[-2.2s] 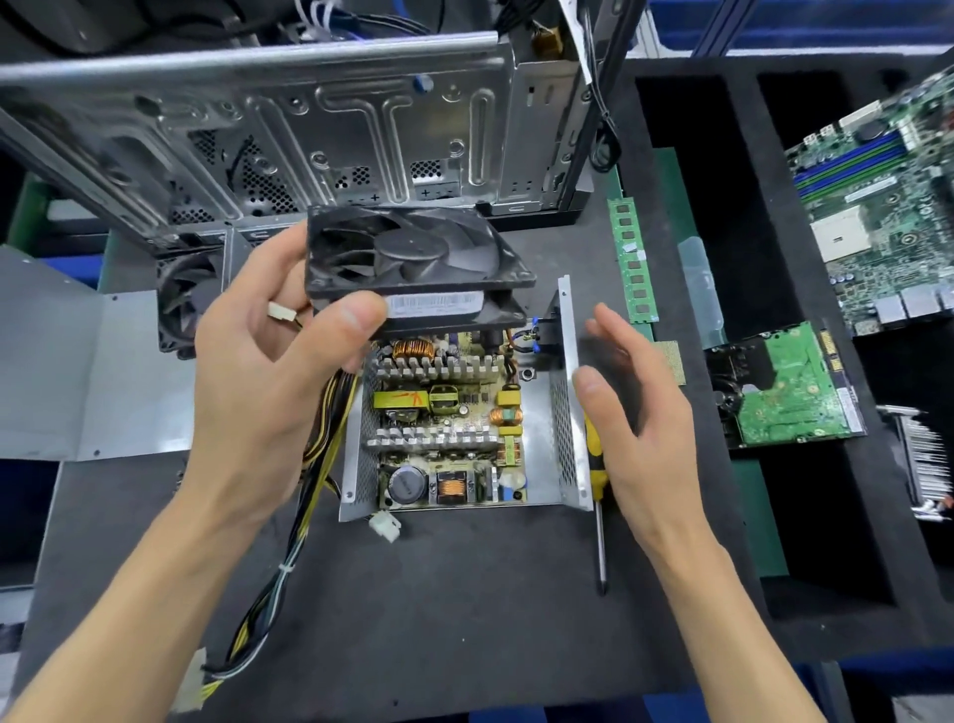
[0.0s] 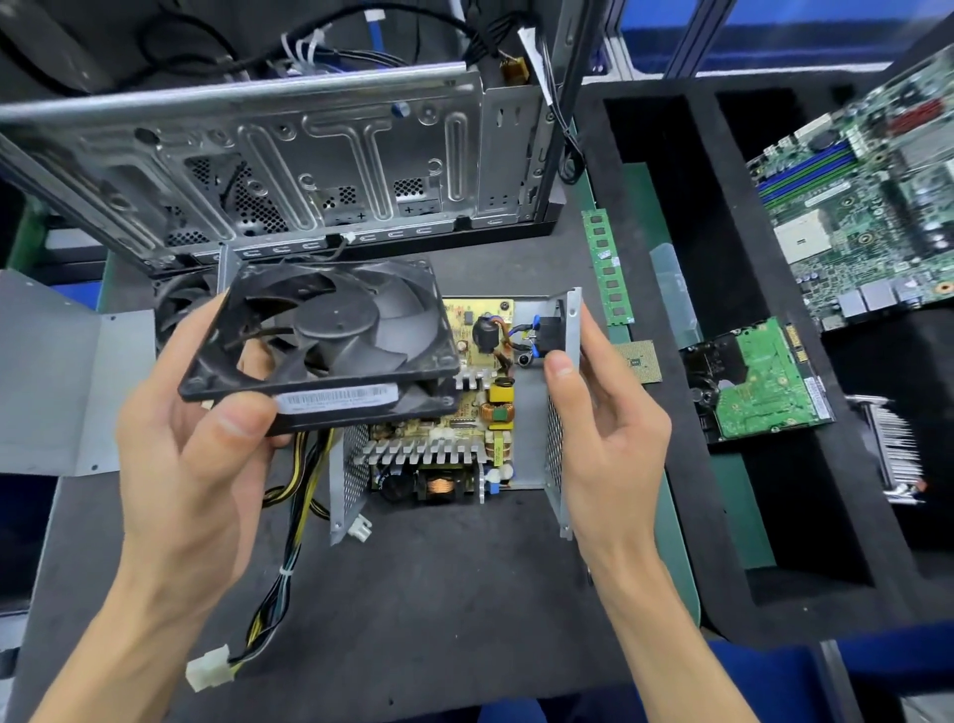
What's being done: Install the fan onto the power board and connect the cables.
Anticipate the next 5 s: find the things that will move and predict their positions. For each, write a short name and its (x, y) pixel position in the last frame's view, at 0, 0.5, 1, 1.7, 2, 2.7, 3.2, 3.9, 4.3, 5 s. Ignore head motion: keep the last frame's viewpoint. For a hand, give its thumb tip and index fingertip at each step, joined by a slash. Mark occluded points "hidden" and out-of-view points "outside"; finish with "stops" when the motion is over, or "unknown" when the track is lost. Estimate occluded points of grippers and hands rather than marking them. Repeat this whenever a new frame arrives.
black square cooling fan: hidden hidden (519, 487) (544, 478) (545, 484) (538, 465) (536, 458) (537, 462) (538, 465) (543, 487)
open power supply with circuit board: hidden hidden (450, 402) (445, 419) (437, 417) (442, 415) (442, 419) (444, 421) (446, 420) (451, 433)

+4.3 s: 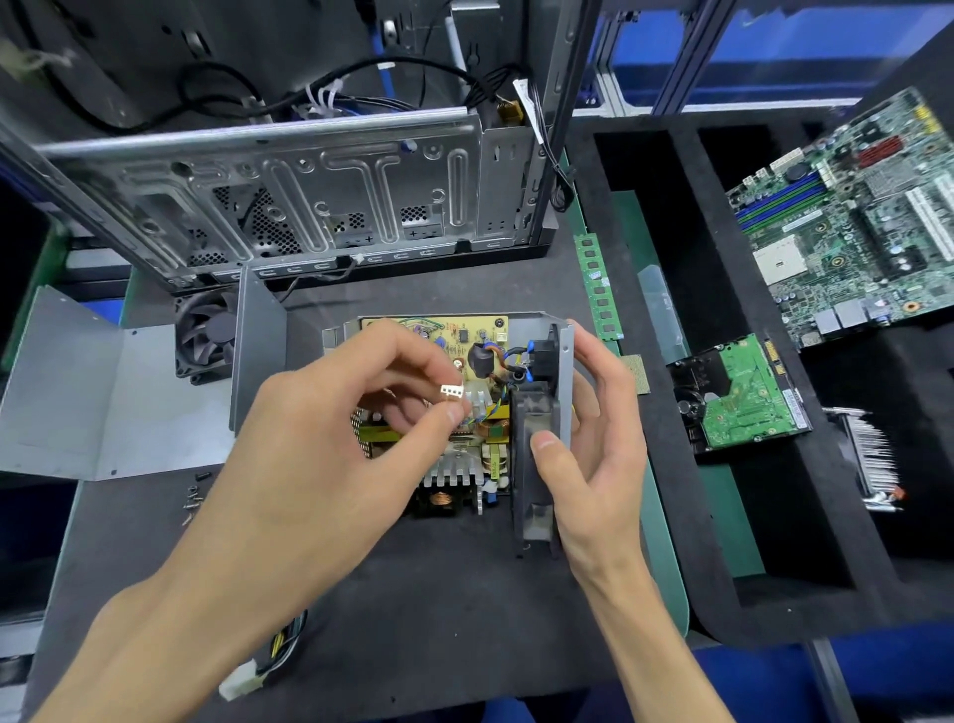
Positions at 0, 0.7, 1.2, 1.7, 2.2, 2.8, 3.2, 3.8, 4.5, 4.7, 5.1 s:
black square cooling fan: (532, 465) (537, 485) (537, 480) (534, 475) (534, 435) (535, 434) (534, 441) (533, 476) (530, 442) (530, 434) (532, 452)
left hand: (474, 413)/(461, 395) (425, 388)/(409, 375) (526, 475)/(507, 465) (396, 345)/(380, 336) (417, 412)/(408, 400) (423, 318)/(415, 316) (458, 302)/(446, 299) (447, 315)/(472, 307) (468, 315)/(492, 289) (471, 322)/(490, 295) (482, 336)/(489, 304)
right hand: (536, 418)/(565, 323) (537, 444)/(569, 337) (541, 439)/(571, 339) (543, 430)/(571, 333) (532, 389)/(556, 318) (535, 390)/(553, 320) (536, 396)/(557, 325) (548, 423)/(584, 334) (535, 387)/(561, 311) (538, 381)/(560, 307) (541, 402)/(573, 320)

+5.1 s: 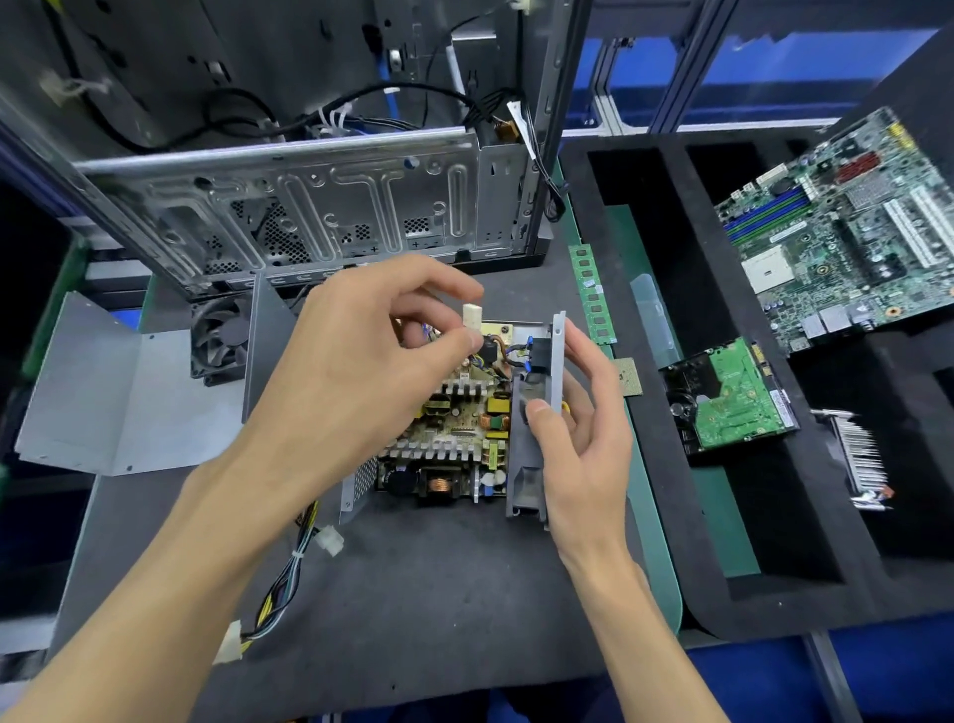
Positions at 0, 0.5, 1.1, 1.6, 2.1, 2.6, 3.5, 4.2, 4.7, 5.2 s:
black square cooling fan: (526, 443) (526, 461) (529, 489) (526, 487) (527, 470) (522, 447) (508, 418) (498, 431) stops
open power supply with circuit board: (452, 413) (452, 423) (455, 437) (452, 437) (452, 424) (449, 409) (434, 402) (424, 421) stops
left hand: (478, 332)/(484, 301) (460, 317)/(493, 300) (445, 324)/(482, 320) (443, 327)/(472, 330) (461, 323)/(487, 328) (479, 308)/(484, 325) (485, 330)/(468, 326) (470, 345)/(455, 346) (472, 343)/(460, 339) (470, 344)/(452, 352)
right hand: (534, 396)/(564, 319) (534, 413)/(571, 333) (527, 458)/(569, 360) (525, 458)/(562, 354) (527, 441)/(560, 338) (522, 405)/(549, 319) (509, 368)/(521, 293) (492, 376)/(500, 313) stops

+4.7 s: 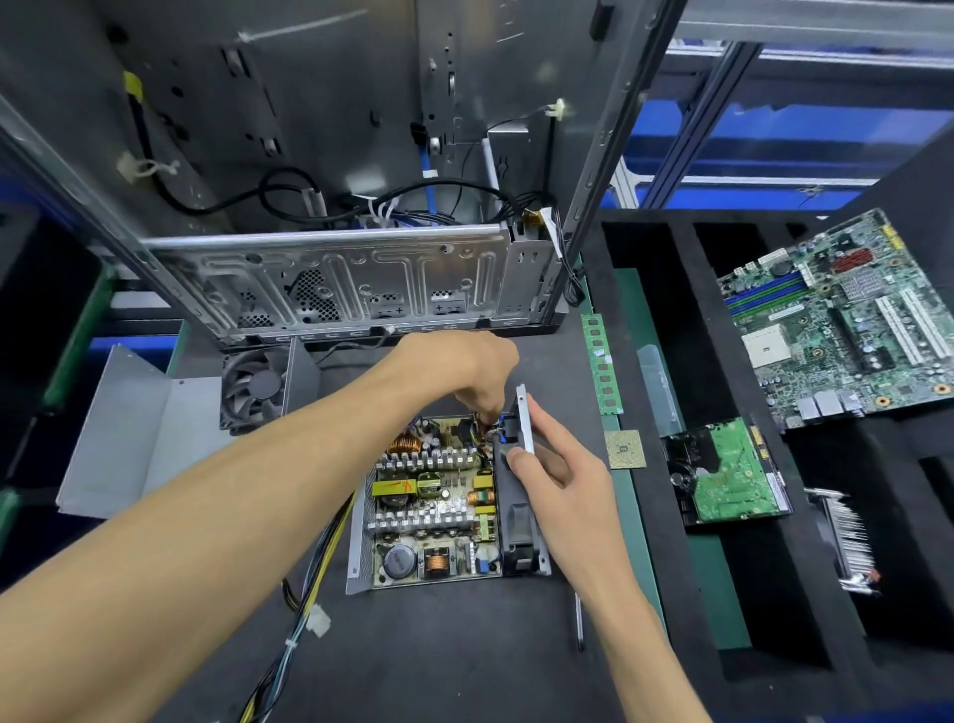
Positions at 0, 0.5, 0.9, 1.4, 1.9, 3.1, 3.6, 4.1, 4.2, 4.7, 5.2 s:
left hand: (489, 409)/(478, 406) (487, 411)/(470, 418) (482, 414)/(466, 414) (473, 394)/(471, 404) (494, 420)/(479, 427) (484, 420)/(466, 419) (483, 415)/(465, 417) (475, 419)/(465, 416) (476, 418)/(466, 415) (481, 415)/(464, 423) (487, 415)/(479, 424)

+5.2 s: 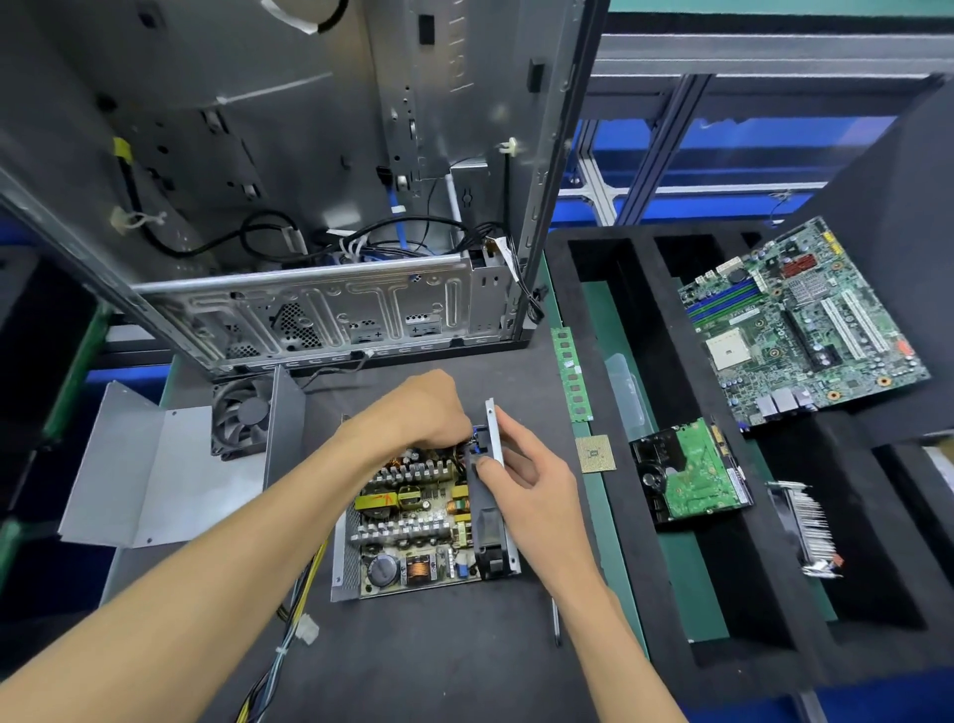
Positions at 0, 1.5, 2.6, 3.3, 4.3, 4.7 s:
black square cooling fan: (487, 514) (486, 506) (476, 484) (486, 512) stops
left hand: (461, 423)/(455, 433) (451, 418)/(456, 443) (431, 424)/(443, 442) (452, 423)/(446, 445) (457, 415)/(434, 446) (478, 408)/(467, 410)
right hand: (481, 463)/(491, 405) (474, 572)/(468, 422) (463, 548)/(470, 438) (500, 560)/(483, 452) (471, 524)/(472, 440) (492, 464)/(494, 415)

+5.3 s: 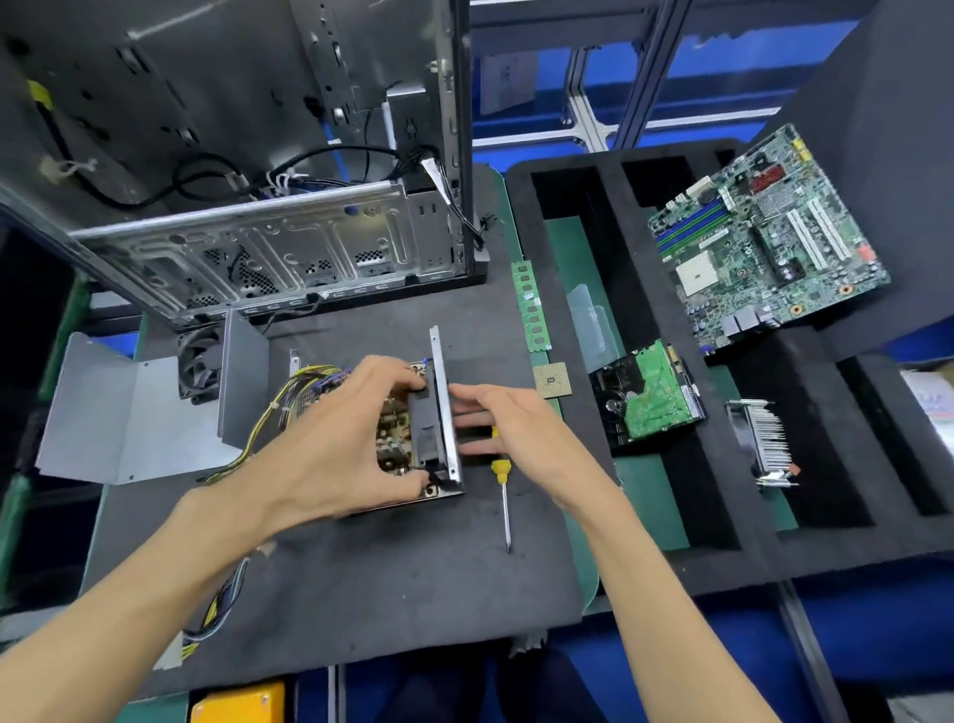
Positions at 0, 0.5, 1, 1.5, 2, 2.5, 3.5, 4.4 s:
black square cooling fan: (426, 429) (427, 436) (424, 430) (414, 409) (363, 396) (320, 359) (379, 397) (404, 324)
left hand: (426, 480)/(426, 384) (438, 489)/(427, 400) (434, 481)/(420, 401) (423, 445)/(401, 365) (319, 359)/(373, 342) (279, 311)/(338, 313) (350, 354)/(382, 368) (361, 289)/(373, 277)
right hand: (475, 392)/(449, 393) (470, 392)/(448, 391) (460, 409)/(445, 385) (462, 401)/(445, 384) (467, 389)/(447, 381) (473, 372)/(451, 369) (453, 354)/(428, 358) (393, 360)/(393, 333)

